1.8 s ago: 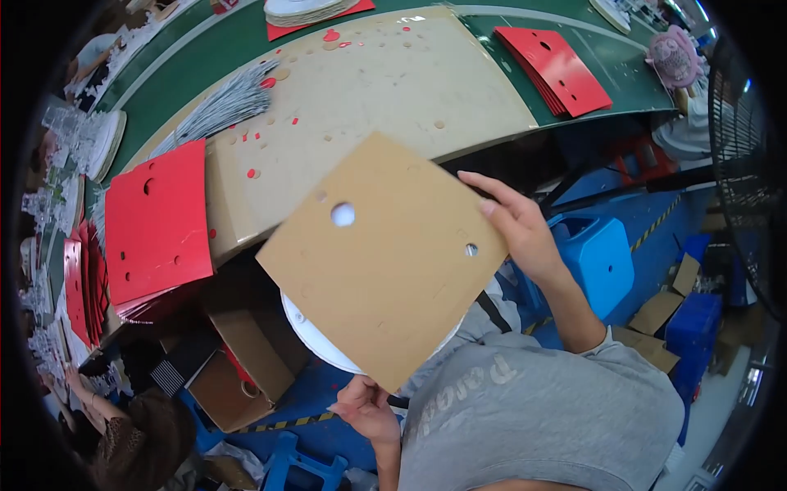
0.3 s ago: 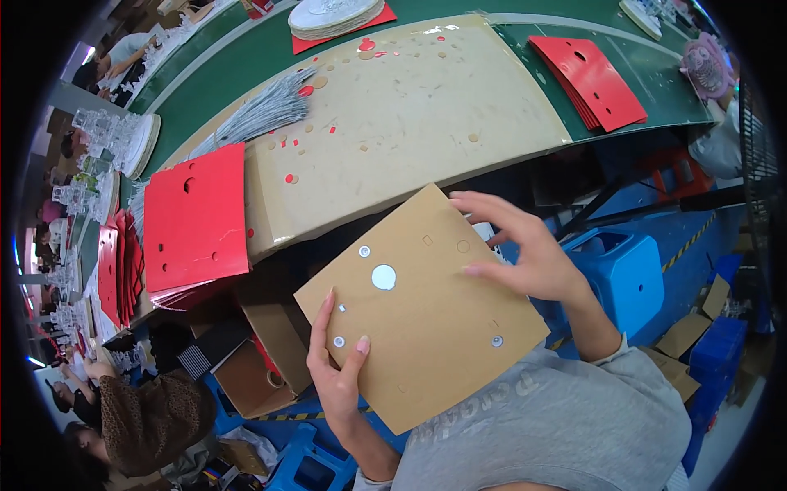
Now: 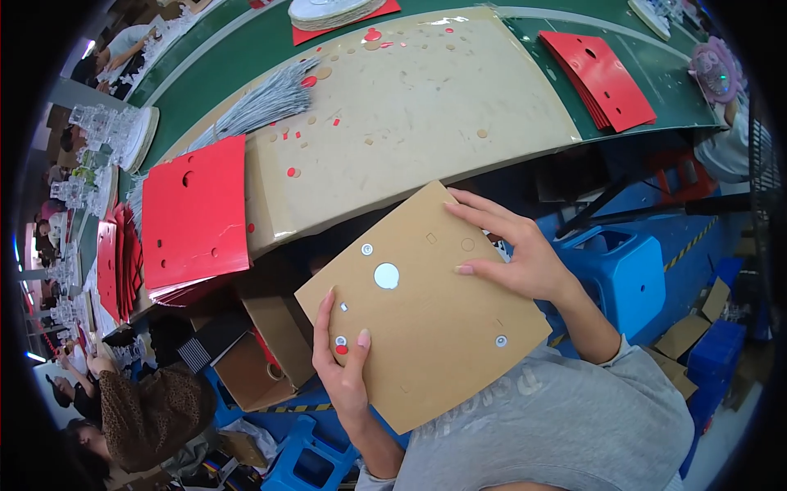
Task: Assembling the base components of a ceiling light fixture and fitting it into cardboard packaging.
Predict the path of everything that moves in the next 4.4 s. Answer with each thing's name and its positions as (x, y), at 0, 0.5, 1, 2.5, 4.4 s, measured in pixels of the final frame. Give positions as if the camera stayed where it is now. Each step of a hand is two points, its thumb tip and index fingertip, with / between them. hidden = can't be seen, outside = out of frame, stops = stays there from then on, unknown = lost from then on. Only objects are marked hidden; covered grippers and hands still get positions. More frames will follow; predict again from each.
square brown cardboard sheet with holes: (423, 304) (428, 302) (427, 298) (397, 305) (422, 299)
left hand: (368, 338)/(329, 292) (377, 332)/(331, 284) (433, 396)/(370, 347) (468, 387)/(449, 312) (460, 383)/(469, 327)
right hand: (464, 269)/(447, 205) (467, 264)/(450, 202) (470, 256)/(455, 196) (492, 339)/(518, 330) unknown

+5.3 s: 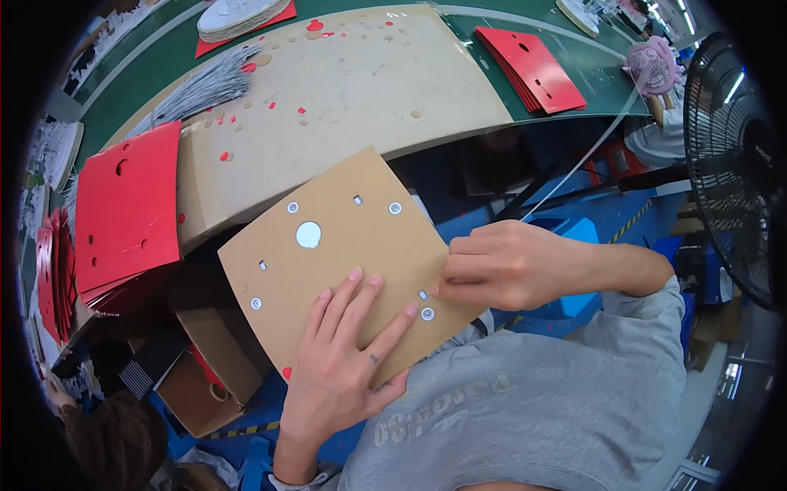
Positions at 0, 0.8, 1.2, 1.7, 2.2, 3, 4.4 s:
thin silver twist-tie wire: (578, 169) (578, 201) (580, 210) (597, 198) (565, 186) (587, 177) (528, 174)
left hand: (394, 370)/(414, 313) (391, 370)/(412, 310) (389, 371)/(410, 308) (386, 370)/(410, 311) (391, 372)/(409, 310) (388, 370)/(408, 324) (408, 295)/(405, 293)
right hand: (471, 293)/(442, 284) (475, 302)/(443, 286) (481, 297)/(440, 278) (471, 299)/(460, 281) (468, 302)/(467, 286) (454, 295)/(453, 279) (432, 334)/(405, 269)

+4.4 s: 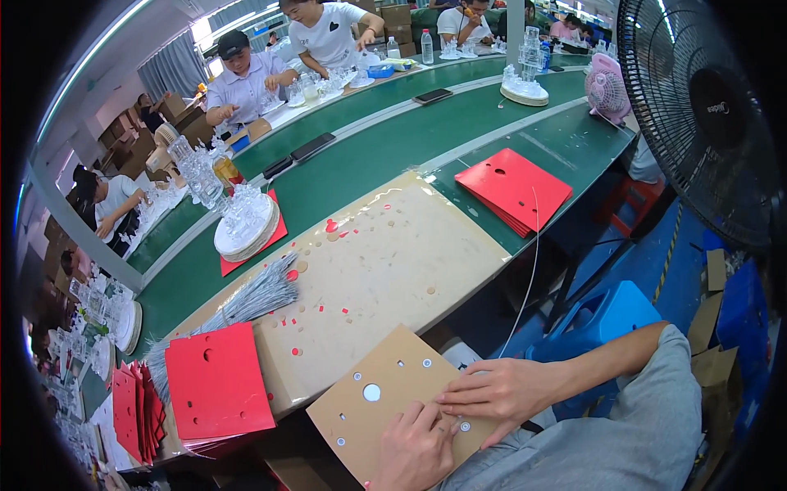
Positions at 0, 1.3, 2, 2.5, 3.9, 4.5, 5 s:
square brown cardboard sheet with holes: (398, 410) (418, 409) (408, 414) (410, 411) (407, 414) (413, 408) (413, 408)
thin silver twist-tie wire: (524, 304) (523, 341) (491, 362) (486, 361) (486, 368) (497, 350) (503, 354)
left hand: (450, 429)/(447, 427) (417, 471)/(412, 448) (406, 471)/(349, 443) (404, 469)/(350, 442) (412, 466)/(352, 441) (423, 472)/(358, 441) (419, 478)/(362, 446)
right hand: (479, 450)/(447, 410) (434, 457)/(424, 455) (440, 449)/(414, 455) (439, 442)/(401, 445) (459, 454)/(424, 450) (464, 441)/(430, 443) (454, 445)/(436, 443)

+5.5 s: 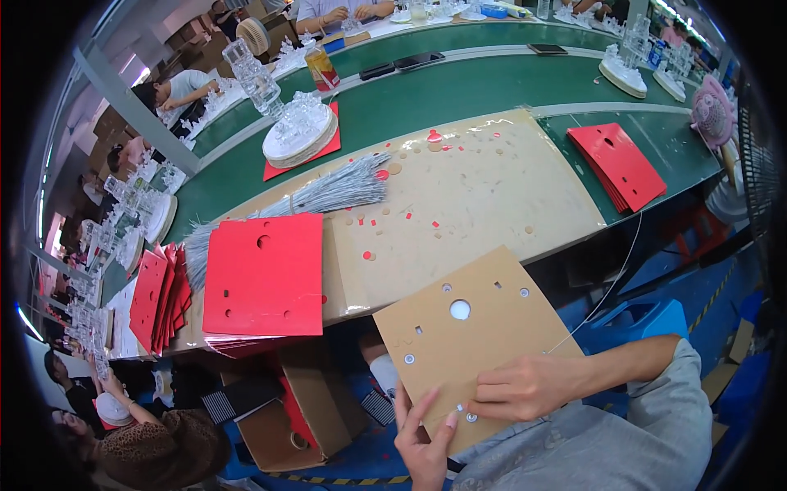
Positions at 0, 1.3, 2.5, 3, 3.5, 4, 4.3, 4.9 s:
square brown cardboard sheet with holes: (475, 349) (479, 351) (493, 362) (491, 382) (489, 384) (490, 382) stops
thin silver twist-tie wire: (585, 319) (577, 334) (600, 335) (597, 360) (599, 322) (592, 357) (575, 378) (577, 381)
left hand: (449, 422)/(425, 389) (416, 423)/(415, 425) (494, 400)/(503, 385) (512, 411)/(528, 379) (507, 403)/(522, 370) (501, 399)/(517, 367) (497, 390)/(507, 355) (492, 394)/(497, 352)
right hand: (490, 407)/(480, 401) (493, 438)/(465, 414) (536, 451)/(531, 427) (640, 296)/(620, 273) (584, 206)/(559, 182) (536, 327)/(525, 324) (542, 332)/(530, 328) (540, 344)/(524, 329)

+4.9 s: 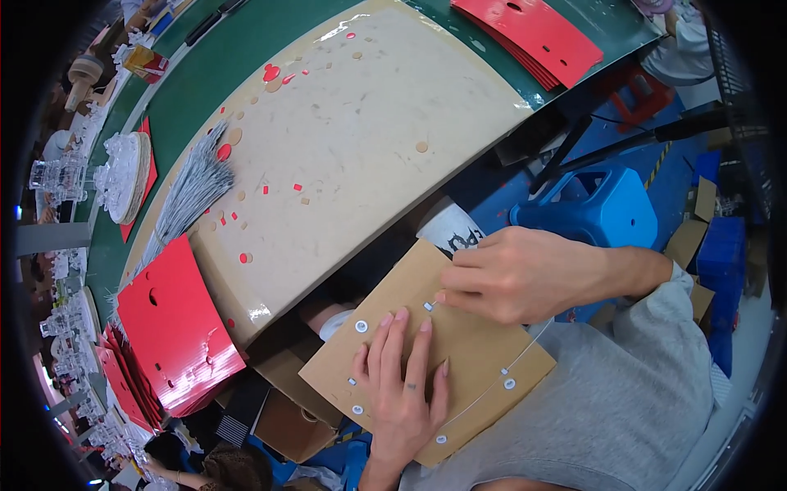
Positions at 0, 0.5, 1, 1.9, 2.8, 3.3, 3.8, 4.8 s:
right hand: (476, 301)/(449, 290) (477, 298)/(470, 286) stops

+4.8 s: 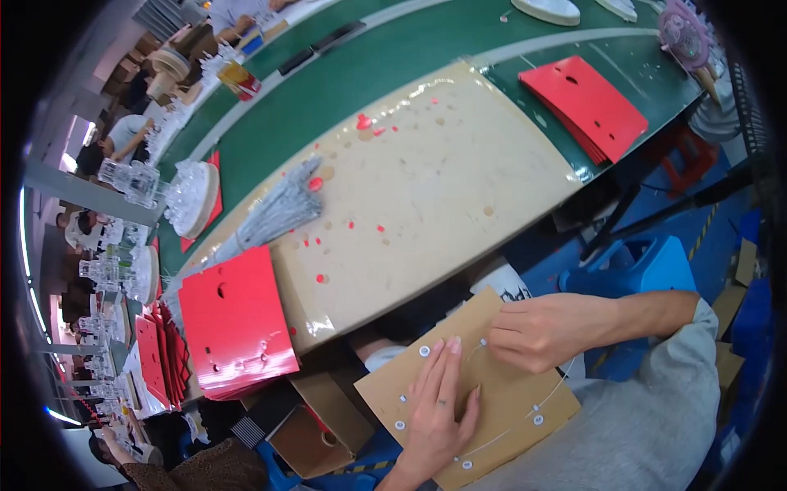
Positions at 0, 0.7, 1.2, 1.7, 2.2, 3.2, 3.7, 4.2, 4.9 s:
square brown cardboard sheet with holes: (469, 389) (477, 388) (477, 379) (478, 375) (480, 374) (479, 383) stops
thin silver twist-tie wire: (564, 376) (565, 378) (574, 308) (566, 312) (530, 321) (561, 382) (550, 334) stops
left hand: (471, 390)/(457, 344) (484, 347)/(475, 347) (474, 351)/(471, 334) (466, 353)/(458, 349) (429, 376)/(425, 375) (416, 387)/(388, 339) (417, 390)/(398, 343) (428, 385)/(401, 343) (428, 387)/(400, 345)
right hand: (522, 343)/(516, 334) (516, 352)/(508, 346) (507, 379)/(497, 370) (507, 377)/(490, 370) (505, 377)/(491, 370) (456, 359)/(439, 358) (468, 377)/(442, 374) (482, 379)/(445, 372) (478, 379)/(443, 375)

